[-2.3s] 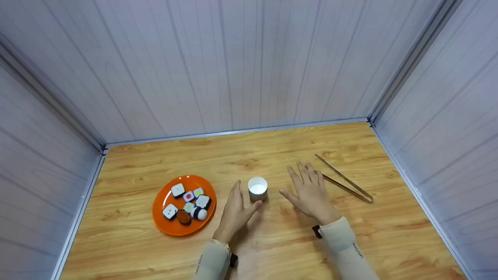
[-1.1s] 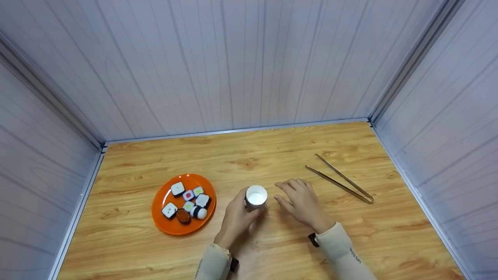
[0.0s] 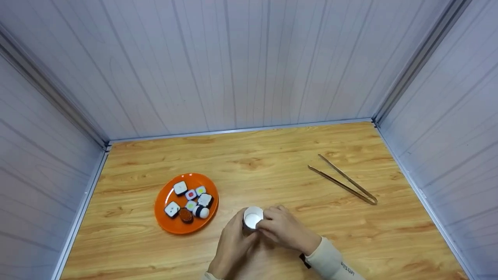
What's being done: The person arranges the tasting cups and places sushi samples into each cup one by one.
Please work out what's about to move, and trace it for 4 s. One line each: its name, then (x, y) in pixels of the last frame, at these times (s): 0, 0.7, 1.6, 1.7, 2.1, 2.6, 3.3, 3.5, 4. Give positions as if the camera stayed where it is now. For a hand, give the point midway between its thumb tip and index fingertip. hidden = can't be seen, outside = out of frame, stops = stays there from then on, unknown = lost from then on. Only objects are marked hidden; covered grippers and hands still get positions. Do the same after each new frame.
white paper cup with reddish print: (253, 218) (253, 213) (229, 169) (227, 170) stops
right hand: (255, 228) (255, 223) (232, 175) (230, 175) (229, 177) (228, 177) (261, 204) (263, 214) (256, 220)

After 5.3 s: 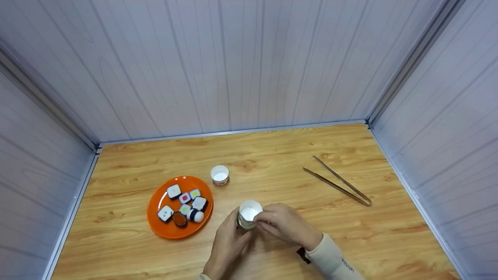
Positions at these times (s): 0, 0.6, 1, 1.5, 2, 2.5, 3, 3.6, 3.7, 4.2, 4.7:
white paper cup with green print: (250, 213) (251, 170) (244, 165) stops
white paper cup with green print: hidden (247, 220) (244, 220) (242, 219) (243, 216) (243, 216) (245, 217) (247, 216) (247, 216) (249, 200) (262, 158)
right hand: (254, 221) (251, 179) (244, 171) (242, 171) (251, 181) (253, 212) (250, 220) (251, 224) (252, 224) (253, 207) (263, 167)

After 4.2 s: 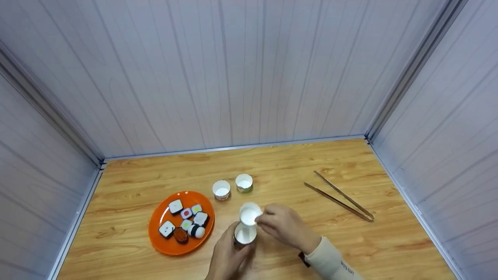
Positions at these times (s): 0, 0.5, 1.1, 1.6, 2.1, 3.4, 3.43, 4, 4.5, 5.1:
white paper cup with green print: (250, 215) (263, 173) (264, 176) stops
white paper cup with reddish print: (245, 234) (241, 235) (240, 235) (241, 234) (244, 234) (251, 237) (252, 237) (269, 198) (285, 172) (282, 175)
right hand: (254, 222) (264, 182) (264, 183) (266, 183) (268, 200) (258, 245) (258, 245) (269, 210) (283, 182) (280, 180)

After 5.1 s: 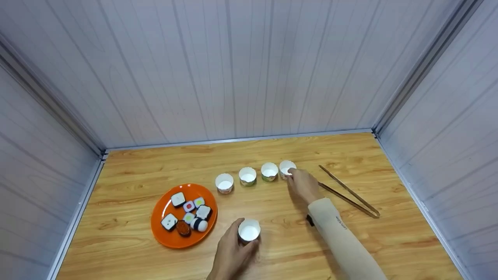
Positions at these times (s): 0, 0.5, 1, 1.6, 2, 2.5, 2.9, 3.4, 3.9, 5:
white paper cup with green print: (249, 230) (250, 230) (253, 229) (254, 229) (253, 217) (239, 197) (233, 202) stops
right hand: (284, 174) (280, 190) (258, 235) (259, 236) (257, 227) (242, 204) (238, 208) (236, 208) (254, 214) (258, 235)

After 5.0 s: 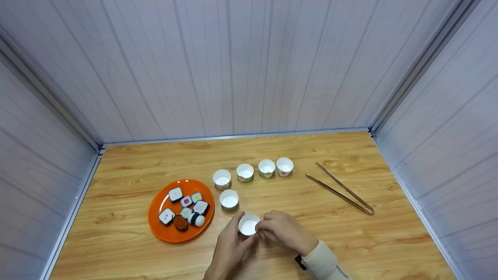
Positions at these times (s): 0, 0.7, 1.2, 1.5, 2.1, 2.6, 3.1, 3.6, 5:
white paper cup with reddish print: (249, 225) (257, 199) (254, 194) stops
white paper cup with reddish print: hidden (248, 226) (248, 226) (249, 227) (250, 226) (252, 226) (252, 226) (253, 225) (273, 190)
right hand: (255, 230) (260, 208) (256, 200) (255, 200) (263, 208) (258, 226) (258, 231) (260, 231) (273, 199)

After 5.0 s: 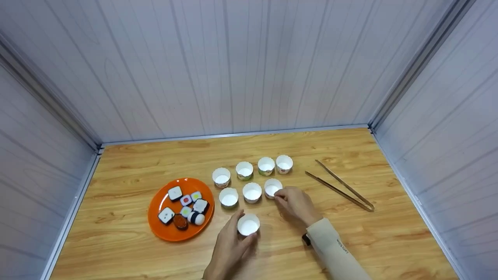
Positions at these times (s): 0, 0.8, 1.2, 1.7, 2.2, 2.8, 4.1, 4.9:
white printed paper cup: (248, 226) (250, 225) (251, 228) (253, 227) (267, 206) (295, 182) stops
left hand: (246, 220) (248, 220) (249, 222) (251, 223) (250, 221) (251, 223) (250, 222) (173, 220)
right hand: (272, 196) (270, 219) (262, 227) (260, 231) (271, 214) (295, 191) (293, 210) (310, 199)

